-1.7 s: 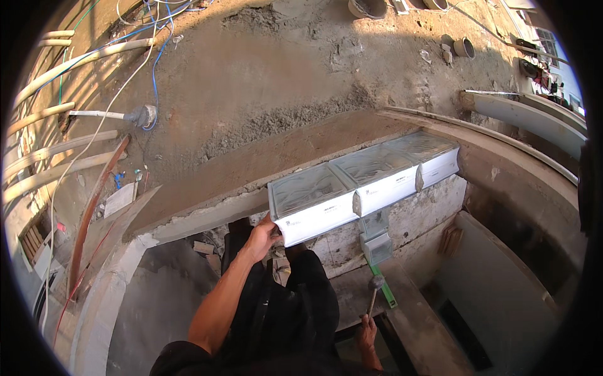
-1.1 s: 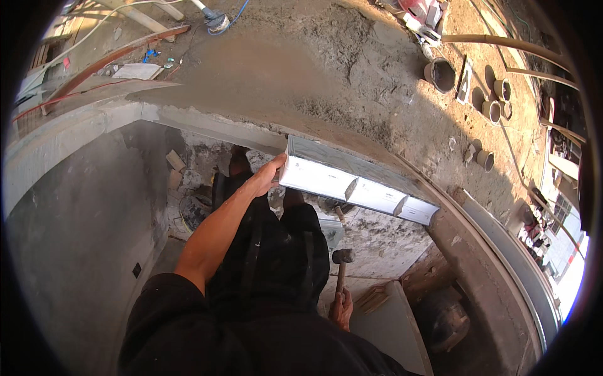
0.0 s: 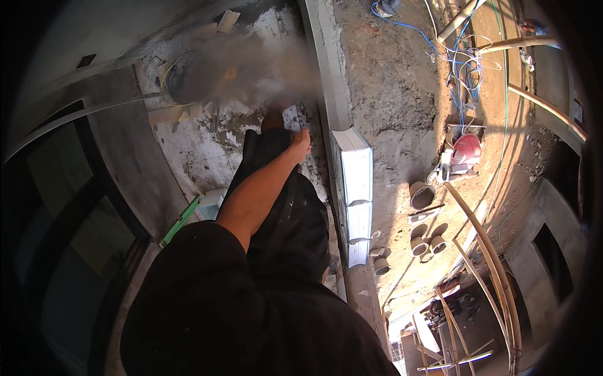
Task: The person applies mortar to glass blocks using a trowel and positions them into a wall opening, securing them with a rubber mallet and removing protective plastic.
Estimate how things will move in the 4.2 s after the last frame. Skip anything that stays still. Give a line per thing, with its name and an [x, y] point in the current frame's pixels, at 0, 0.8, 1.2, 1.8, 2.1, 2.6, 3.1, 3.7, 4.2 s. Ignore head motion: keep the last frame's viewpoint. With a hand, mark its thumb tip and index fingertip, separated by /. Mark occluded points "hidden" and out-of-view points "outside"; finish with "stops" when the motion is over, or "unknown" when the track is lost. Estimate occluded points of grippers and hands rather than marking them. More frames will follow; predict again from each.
rubber mallet with wooden handle: [298, 264] [261, 237] [239, 207] [247, 180] [250, 160] [255, 178] stops
left hand: [306, 127]/[309, 137] [281, 103]/[279, 91] [282, 119]/[288, 110] [294, 143]/[290, 133] [302, 143]/[296, 133] [354, 88]/[354, 92] [359, 89]/[361, 91] [359, 89]/[360, 90] [354, 90]/[355, 87]
right hand: [319, 293]/[319, 292] [251, 244]/[243, 243] [230, 207]/[222, 205] [235, 170]/[234, 174] [234, 157]/[237, 162] [288, 187]/[284, 185] [344, 169]/[340, 167] [344, 170]/[340, 167] [347, 209]/[345, 202]

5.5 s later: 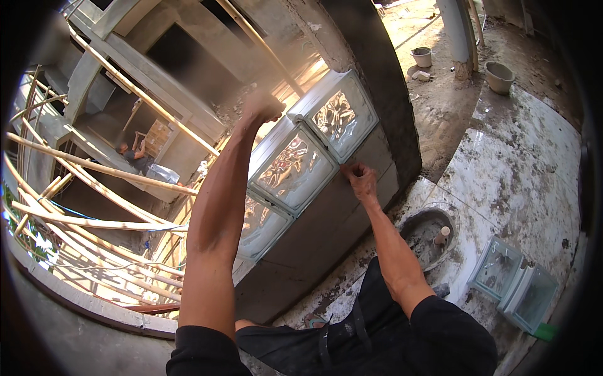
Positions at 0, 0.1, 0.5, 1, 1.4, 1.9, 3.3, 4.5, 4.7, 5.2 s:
left hand: [284, 106]/[278, 112] [286, 107]/[281, 112] [285, 113]/[282, 114] [284, 105]/[282, 110] [279, 103]/[278, 111] [189, 120]/[189, 120] [350, 298]/[340, 287] [341, 307]/[336, 290] [339, 310]/[334, 293] [338, 301]/[333, 294]
right hand: [343, 167]/[349, 173] [343, 167]/[349, 173] [342, 168]/[347, 174] [363, 180]/[366, 185] [459, 290]/[458, 287] [439, 309]/[441, 309] [450, 330]/[448, 334] [439, 354]/[435, 355] [451, 336]/[445, 337] [447, 319]/[448, 316]

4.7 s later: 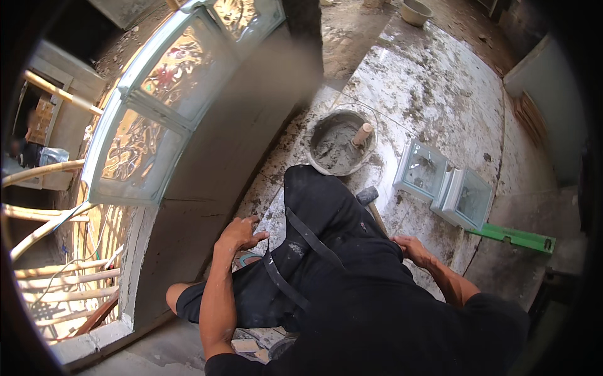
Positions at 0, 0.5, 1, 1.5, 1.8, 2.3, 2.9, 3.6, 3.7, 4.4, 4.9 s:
left hand: [271, 235]/[258, 218] [268, 225]/[258, 219] [98, 323]/[454, 221] [214, 239]/[216, 189] [257, 226]/[245, 217] [273, 229]/[260, 217] [266, 237]/[253, 223] [259, 245]/[248, 241] [256, 248]/[245, 245] [256, 246]/[248, 244] [136, 17]/[143, 28]
right hand: [399, 240]/[391, 243] [385, 224]/[385, 222] [381, 223]/[380, 221] [388, 222]/[388, 219] [377, 247]/[372, 241] [383, 240]/[380, 228] [365, 243]/[363, 239] [363, 240]/[359, 236] [363, 239]/[360, 235] [360, 199]/[360, 200] [285, 76]/[287, 76]

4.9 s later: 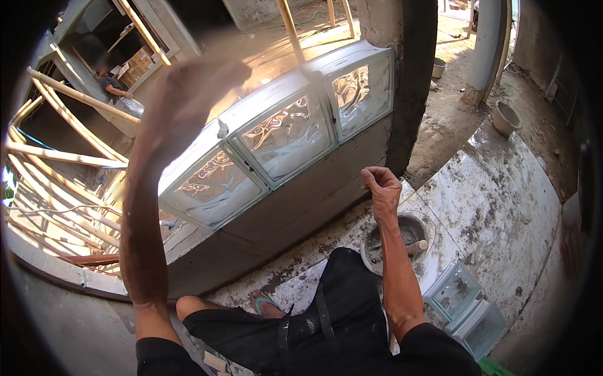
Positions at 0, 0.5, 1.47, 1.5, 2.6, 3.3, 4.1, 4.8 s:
left hand: [245, 80]/[250, 85] [305, 64]/[295, 77] [299, 67]/[298, 76] [298, 67]/[298, 76] [184, 223]/[185, 211] [198, 239]/[186, 214] [200, 239]/[189, 211] [195, 231]/[187, 206]
right hand: [366, 173]/[368, 173] [347, 157]/[351, 154] [344, 156]/[349, 156] [344, 156]/[348, 155] [346, 148]/[349, 148] [345, 149]/[350, 148] [357, 194]/[355, 197] [338, 265]/[350, 261]

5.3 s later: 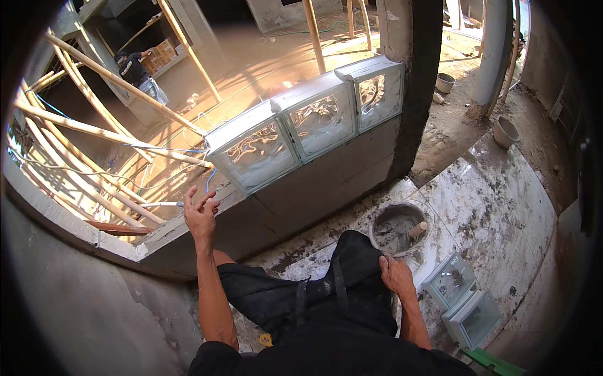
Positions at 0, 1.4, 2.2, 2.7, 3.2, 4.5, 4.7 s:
left hand: [210, 202]/[201, 189] [300, 261]/[296, 246] [311, 262]/[303, 252] [308, 266]/[300, 255] [296, 273]/[295, 254] [289, 274]/[287, 257] [288, 271]/[287, 256]
right hand: [382, 259]/[386, 258] [385, 321]/[381, 306] [409, 313]/[403, 305] [407, 316]/[401, 317] [435, 292]/[433, 294] [405, 322]/[404, 323] [412, 319]/[410, 322]

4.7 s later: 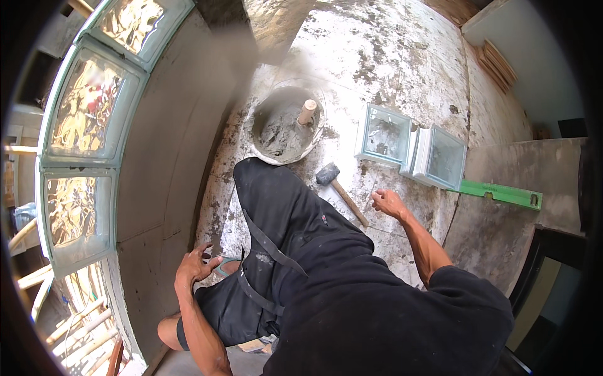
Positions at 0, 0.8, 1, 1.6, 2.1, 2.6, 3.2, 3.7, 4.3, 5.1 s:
clear glass block with white edges: [441, 158] [441, 158] [443, 159] [446, 163] [444, 177] [439, 178] [192, 269] [186, 310] [191, 360] [201, 322]
left hand: [222, 261]/[209, 244] [256, 198]/[251, 183] [320, 175]/[315, 161] [338, 170]/[332, 164] [328, 160]/[325, 156] [351, 157]/[347, 120] [177, 324]/[157, 281] [173, 341]/[155, 308] outside [228, 339]/[169, 352]
right hand: [374, 197]/[374, 199] [456, 168]/[454, 172] [450, 175]/[445, 179] [439, 176]/[427, 174] [437, 190]/[431, 185] [432, 216]/[423, 174] [270, 320]/[211, 221] outside/[139, 321] outside/[138, 375] [225, 329]/[198, 339]

